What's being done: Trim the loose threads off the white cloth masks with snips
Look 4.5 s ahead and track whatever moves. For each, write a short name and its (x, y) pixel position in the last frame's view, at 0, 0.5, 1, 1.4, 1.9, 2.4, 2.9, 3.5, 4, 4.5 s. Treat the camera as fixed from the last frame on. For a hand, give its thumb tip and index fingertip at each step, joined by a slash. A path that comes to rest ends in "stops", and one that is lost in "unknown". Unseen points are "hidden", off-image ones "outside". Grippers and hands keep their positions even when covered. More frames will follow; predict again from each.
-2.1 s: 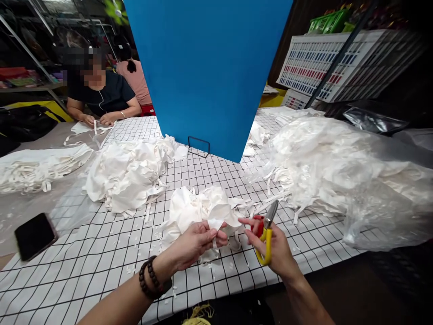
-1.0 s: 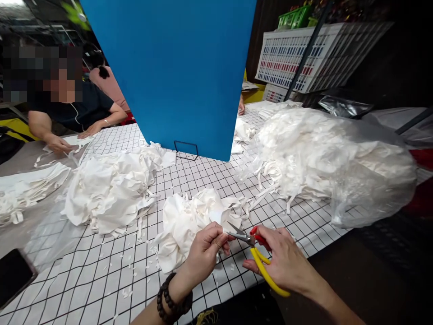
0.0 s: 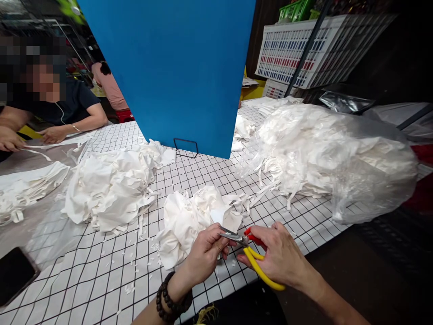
red and yellow scissors: (252, 248) (272, 234) (236, 226) (245, 255) (242, 245) (237, 231) (241, 248) (240, 249) (259, 238) (235, 217)
white cloth mask: (221, 219) (225, 220) (198, 217) (201, 234) (202, 243) (187, 229) (186, 227) (184, 230) (189, 231) hidden
left hand: (230, 237)/(235, 247) (221, 231)/(227, 243) (163, 219)/(163, 221) (235, 240)/(246, 257) (225, 246)/(227, 254) (213, 238)/(219, 239) (215, 240)/(222, 246) (214, 243)/(220, 252) (185, 239)/(191, 243) unknown
right hand: (243, 254)/(252, 248) (253, 236)/(264, 236) (232, 229)/(232, 224) (251, 246)/(248, 252) (230, 238)/(229, 230) (226, 233)/(229, 229) (234, 254)/(241, 244) (233, 253)/(245, 251) (242, 238)/(253, 238) (227, 219)/(231, 213)

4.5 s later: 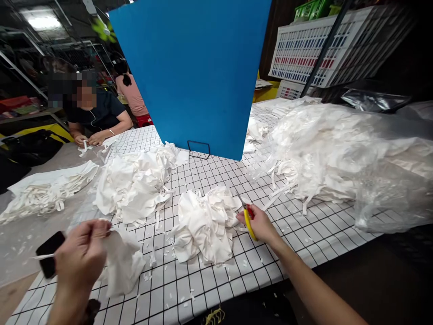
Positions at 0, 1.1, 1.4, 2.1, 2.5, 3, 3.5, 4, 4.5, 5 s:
red and yellow scissors: (247, 217) (285, 221) (280, 230) (247, 275) (250, 273) (279, 284) (273, 239) (233, 222) (229, 218) (248, 224)
white cloth mask: hidden (214, 217) (219, 225) (226, 231) (232, 230) (229, 218) (225, 219) (213, 224) (210, 222) (209, 214)
right hand: (238, 218)/(243, 212) (265, 220)/(273, 225) (260, 230)/(269, 230) (258, 275)/(255, 272) (253, 274)/(249, 270) (255, 278)/(261, 278) (261, 235)/(260, 223) (226, 229)/(231, 222) (219, 225)/(222, 216) (236, 232)/(245, 225)

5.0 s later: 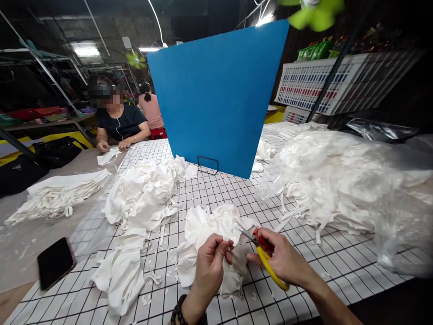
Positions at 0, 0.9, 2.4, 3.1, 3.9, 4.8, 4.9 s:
red and yellow scissors: (261, 250) (258, 262) (293, 242) (326, 210) (246, 259) (255, 262) (255, 260)
white cloth mask: (220, 235) (220, 236) (251, 236) (259, 218) (261, 251) (259, 242) (261, 242)
left hand: (227, 241)/(231, 248) (232, 245)/(235, 257) (228, 234)/(234, 226) (216, 204)/(213, 204) (228, 294)/(230, 294) (237, 265)/(239, 272) (236, 265)/(238, 271)
right hand: (248, 259)/(257, 250) (247, 266)/(259, 261) (275, 240)/(286, 242) (303, 209)/(312, 211) (231, 257)/(238, 263) (240, 265)/(244, 256) (237, 262)/(245, 258)

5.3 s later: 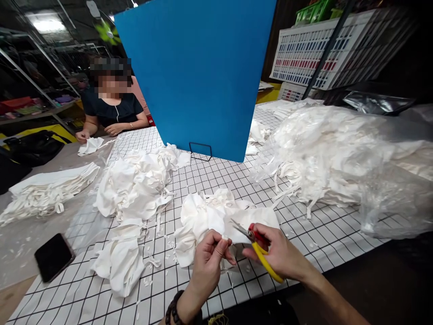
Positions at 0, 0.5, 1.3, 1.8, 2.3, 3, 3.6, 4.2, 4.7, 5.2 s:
red and yellow scissors: (256, 245) (256, 258) (254, 260) (275, 242) (250, 219) (298, 213) (295, 233) (253, 207) (262, 187) (201, 207)
white cloth mask: (247, 223) (246, 224) (245, 222) (239, 221) (83, 246) (109, 258) stops
white cloth mask: hidden hidden hidden hidden hidden (215, 214) (201, 212) (203, 224) (207, 225) (207, 222)
left hand: (226, 238)/(228, 247) (229, 241)/(230, 252) (228, 244)/(228, 255) (213, 220)/(216, 228) (93, 213)/(98, 218) (231, 217)/(236, 217) (223, 228)/(218, 227) (222, 246)/(220, 236) (228, 240)/(230, 233) (236, 232)/(243, 252)
right hand: (244, 252)/(253, 244) (242, 268)/(253, 255) (242, 263)/(255, 259) (257, 239)/(266, 241) (243, 216)/(245, 210) (275, 212)/(287, 213) (285, 238)/(284, 229) (237, 211)/(244, 209) (245, 190)/(254, 187) (208, 215)/(202, 207)

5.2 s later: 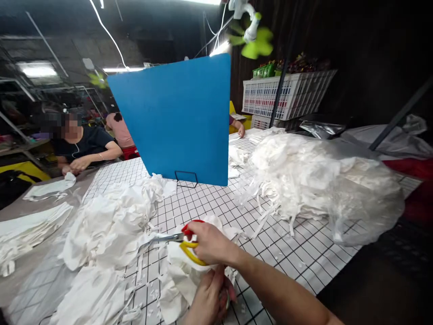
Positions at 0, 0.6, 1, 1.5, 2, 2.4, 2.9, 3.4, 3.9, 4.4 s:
red and yellow scissors: (186, 241) (222, 248) (226, 251) (232, 277) (229, 283) (230, 285) (230, 285) (245, 254) (202, 245) (196, 230)
white cloth mask: (193, 257) (191, 250) (188, 253) (185, 255) (183, 257) (184, 257) (185, 257) (184, 257) (167, 259) (159, 210)
left hand: (223, 264)/(233, 287) (209, 272)/(213, 275) (203, 269)/(209, 270) (205, 271)/(213, 280) (205, 276)/(213, 289) (206, 278)/(213, 293) (206, 280)/(213, 294) (189, 279)/(197, 293) (130, 283)/(136, 289) (93, 189)/(105, 207)
right hand: (194, 250)/(187, 241) (207, 254)/(216, 248) (213, 257)/(218, 249) (225, 286)/(230, 273) (223, 292)/(231, 279) (223, 297)/(231, 282) (223, 294)/(235, 284) (232, 261)/(239, 259) (193, 254)/(200, 241) (187, 237)/(193, 223)

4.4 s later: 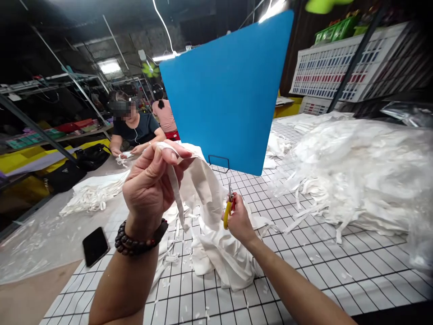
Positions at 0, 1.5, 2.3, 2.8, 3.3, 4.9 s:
red and yellow scissors: (229, 207) (252, 285) (240, 237) (252, 253) (246, 259) (239, 232)
white cloth mask: (202, 181) (211, 228) (209, 223) (206, 223) (205, 225) (152, 238)
left hand: (164, 149)/(174, 163) (233, 230)/(248, 250) (222, 243)/(227, 248) (224, 240)/(228, 252) (227, 247)/(230, 257) (153, 236)/(151, 236)
right hand: (220, 211)/(226, 201) (251, 280)/(245, 281) (225, 237)/(230, 232) (242, 264)/(250, 251) (237, 265)/(245, 256) (236, 233)/(238, 228)

